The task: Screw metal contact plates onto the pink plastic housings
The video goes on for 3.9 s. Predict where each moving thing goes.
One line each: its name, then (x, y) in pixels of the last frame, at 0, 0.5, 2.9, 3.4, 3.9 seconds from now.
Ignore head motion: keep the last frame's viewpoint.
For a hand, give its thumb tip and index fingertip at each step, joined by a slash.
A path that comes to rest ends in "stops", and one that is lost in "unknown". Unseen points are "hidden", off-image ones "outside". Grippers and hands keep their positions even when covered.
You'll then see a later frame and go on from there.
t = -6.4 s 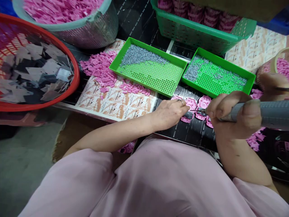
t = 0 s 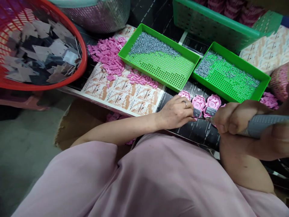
grey electric screwdriver: (261, 126) (263, 126) hidden (248, 116) (242, 112)
left hand: (197, 119)/(190, 117) (197, 120)/(189, 117) (182, 116)/(180, 115) (183, 105)/(182, 104) (182, 111)/(182, 106)

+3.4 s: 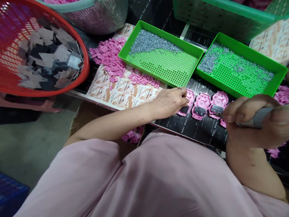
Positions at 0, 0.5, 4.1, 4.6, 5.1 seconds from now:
grey electric screwdriver: (261, 117) (254, 113) (258, 101) outside outside
left hand: (186, 104)/(185, 102) (185, 111)/(186, 105) (187, 110)/(187, 107) (189, 112)/(189, 106) (190, 101)/(192, 100)
right hand: (274, 117)/(253, 128) (267, 111)/(251, 124) (222, 110)/(242, 74) outside outside/(278, 45)

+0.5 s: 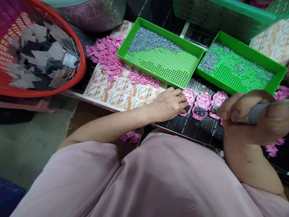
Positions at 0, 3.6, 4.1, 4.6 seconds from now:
grey electric screwdriver: (257, 114) (266, 103) outside outside
left hand: (185, 111)/(186, 105) (188, 110)/(187, 107) (190, 112)/(189, 106) (191, 101)/(193, 100)
right hand: (272, 112)/(254, 125) (226, 112)/(249, 75) outside outside/(282, 45)

